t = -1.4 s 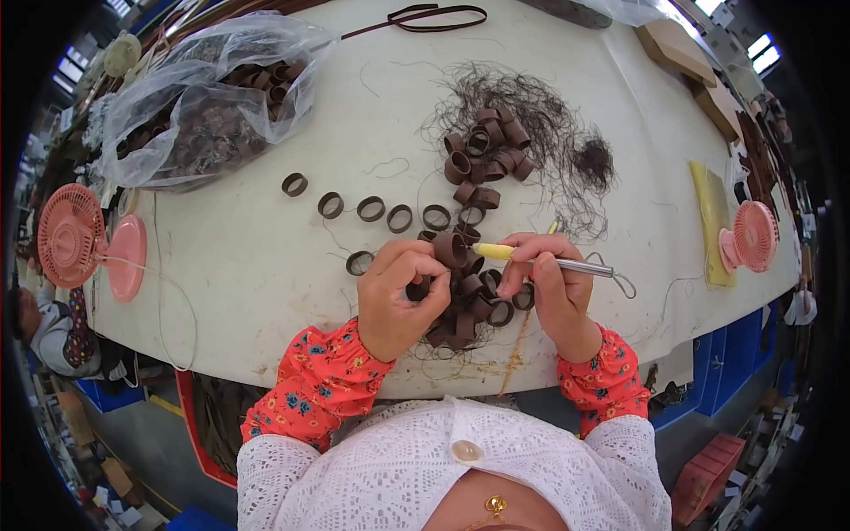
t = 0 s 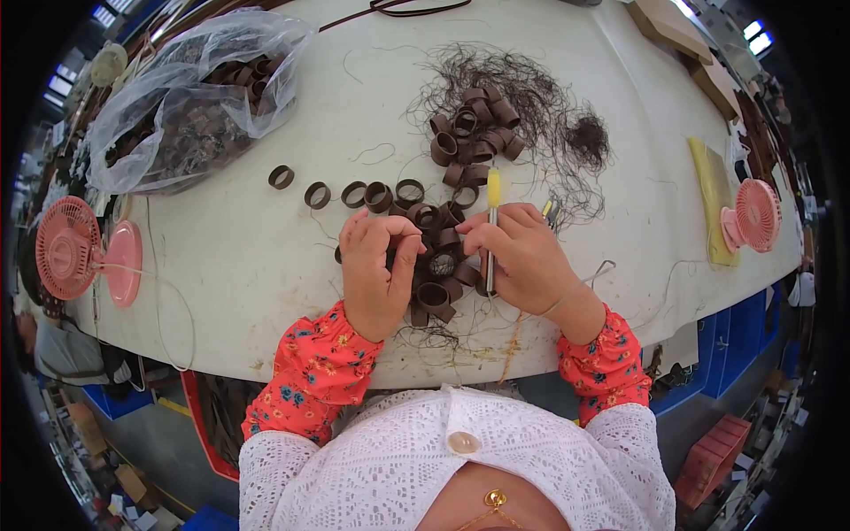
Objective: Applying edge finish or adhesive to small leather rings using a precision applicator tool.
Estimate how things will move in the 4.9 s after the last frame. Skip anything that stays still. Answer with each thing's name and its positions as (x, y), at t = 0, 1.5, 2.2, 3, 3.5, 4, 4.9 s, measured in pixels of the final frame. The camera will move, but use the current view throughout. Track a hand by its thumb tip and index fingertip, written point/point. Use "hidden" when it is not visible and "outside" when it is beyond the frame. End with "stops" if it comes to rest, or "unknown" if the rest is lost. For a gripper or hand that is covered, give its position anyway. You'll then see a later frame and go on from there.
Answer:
metal applicator tool with yellow tip: (493, 228) (505, 247) (544, 237) (531, 242) (531, 243) (496, 257) (501, 268)
left hand: (415, 239)/(413, 237) (443, 266)/(443, 259) (441, 265)/(441, 261) (441, 267)/(442, 262) (441, 267)/(442, 262) (434, 257)/(437, 254) (439, 261)/(443, 256)
right hand: (495, 251)/(480, 246) (473, 274)/(472, 265) (561, 225)/(521, 240) (527, 237)/(500, 253) (527, 237)/(500, 253) (467, 276)/(469, 252) (474, 282)/(474, 265)

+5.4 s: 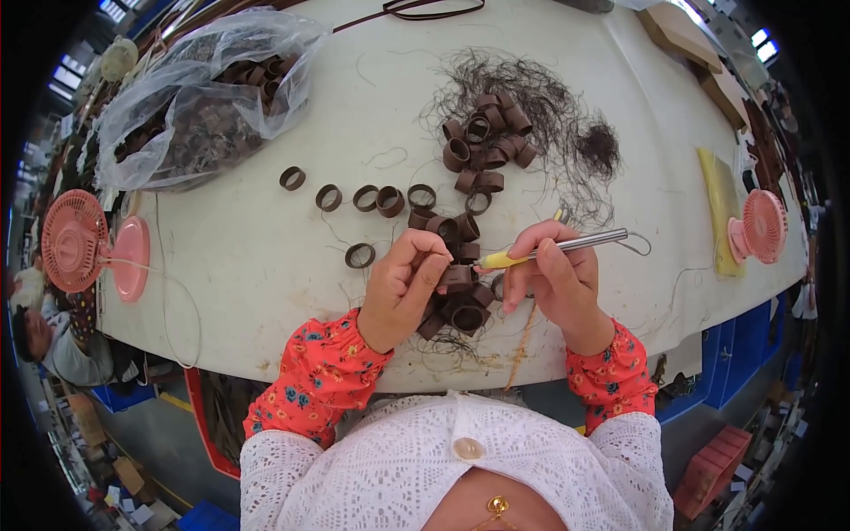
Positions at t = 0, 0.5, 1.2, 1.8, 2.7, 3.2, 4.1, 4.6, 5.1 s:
metal applicator tool with yellow tip: (552, 247) (539, 257) (537, 256) (505, 269) (517, 270) (525, 251) (553, 258) (519, 257) (517, 270)
brown leather ring: (457, 277) (456, 278) (456, 279) (456, 276) (467, 265) (471, 258) (453, 246) (474, 257) (472, 265)
right hand: (550, 248)/(516, 248) (528, 258)/(500, 265) (523, 258)/(496, 265) (478, 279)/(476, 261) (489, 275)/(494, 262) (504, 256)/(500, 234) (536, 254)/(513, 249) (489, 264)/(491, 250) (493, 273)/(493, 263)

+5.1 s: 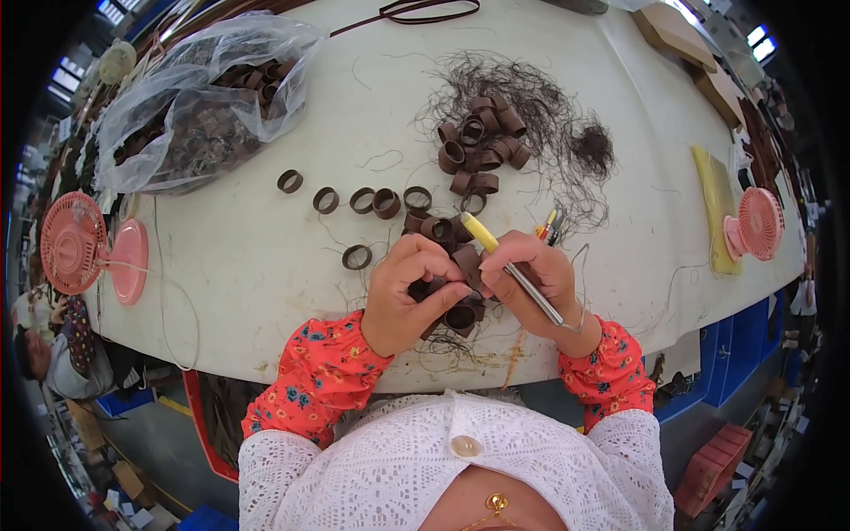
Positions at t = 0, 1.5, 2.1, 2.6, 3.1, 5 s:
metal applicator tool with yellow tip: (513, 269) (546, 251) (550, 249) (501, 270) (525, 251) (541, 251)
brown leather ring: (467, 265) (417, 222) (399, 196) stops
brown leather ring: hidden hidden hidden (456, 276) (473, 268) (460, 280)
left hand: (459, 291)/(453, 275) (422, 254)/(416, 241) (473, 303)/(472, 287) (448, 271)/(449, 267) (458, 279)/(459, 257) (446, 278)/(445, 269)
right hand: (488, 273)/(488, 263) (534, 249)/(511, 244) (536, 245)/(515, 237) (469, 289)/(469, 273) (482, 269)/(494, 253) (533, 252)/(501, 266)

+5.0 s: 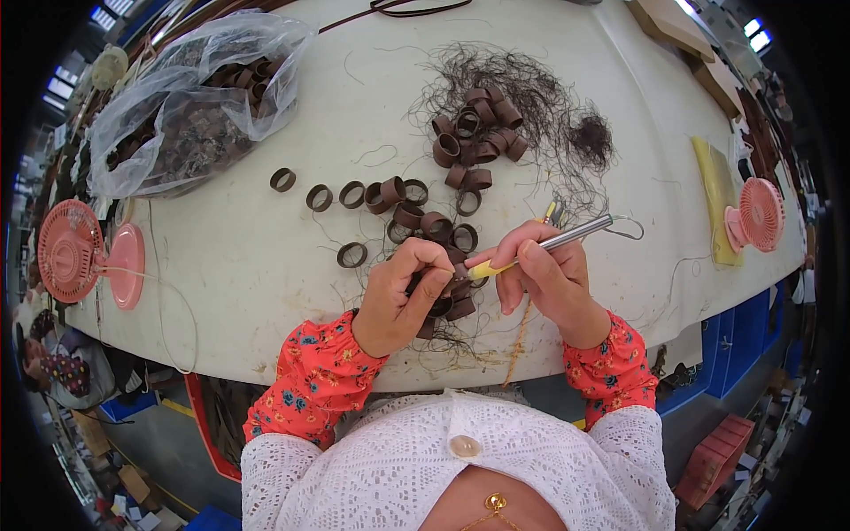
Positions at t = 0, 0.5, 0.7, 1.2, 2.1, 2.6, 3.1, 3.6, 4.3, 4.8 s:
metal applicator tool with yellow tip: (539, 246) (549, 240) (496, 265) (507, 263) (513, 262) (549, 238) (545, 232) (540, 236) (540, 236) (553, 252)
brown leather ring: (457, 276) (457, 273) (456, 274) (462, 259) (467, 261) (478, 257) (482, 248) (479, 249) (473, 245) (479, 251)
left hand: (442, 274)/(442, 265) (441, 271)/(438, 262) (439, 267)/(437, 262) (442, 262)/(446, 245) (461, 281)/(454, 239) (468, 272)/(463, 243) (474, 263)/(466, 237) stops
right hand: (531, 246)/(498, 261) (533, 242)/(509, 239) (472, 277)/(466, 246) (476, 272)/(475, 250) (478, 271)/(483, 248) (542, 249)/(520, 188) (539, 240)/(520, 187) (534, 248)/(515, 192) (534, 249)/(515, 191) (544, 261)/(527, 203)

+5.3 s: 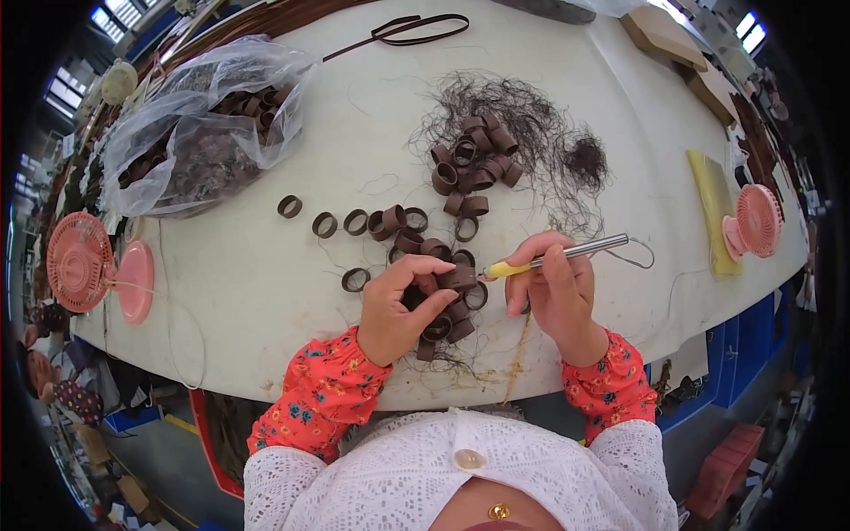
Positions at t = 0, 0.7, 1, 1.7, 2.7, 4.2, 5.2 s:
metal applicator tool with yellow tip: (555, 255) (538, 262) (535, 263) (534, 261) (535, 263) (502, 298) (525, 272)
brown leather ring: (457, 277) (453, 280) (453, 280) (452, 278) hidden (451, 293) (449, 294)
right hand: (557, 252)/(515, 258) (526, 259)/(491, 272) (526, 261)/(492, 272) (523, 259)/(490, 270) (523, 261)/(490, 269) (473, 298)/(469, 285) (513, 271)/(484, 279)

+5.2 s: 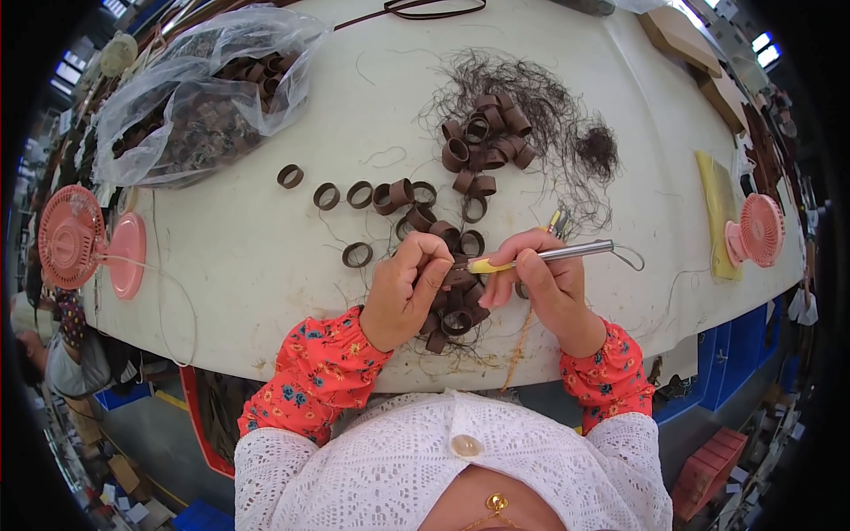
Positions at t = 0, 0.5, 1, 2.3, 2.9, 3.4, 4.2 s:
metal applicator tool with yellow tip: (539, 256) (535, 258) (534, 259) (526, 256) (515, 270) (508, 280) (550, 246)
brown leather ring: (457, 273) (456, 274) (455, 274) (470, 258) (464, 257) (458, 267) (451, 242)
right hand: (527, 254)/(497, 260) (519, 258)/(493, 261) (518, 257)/(490, 264) (498, 261)/(504, 245) (482, 273)/(489, 260) (478, 277)/(482, 270) (535, 245)/(519, 222)

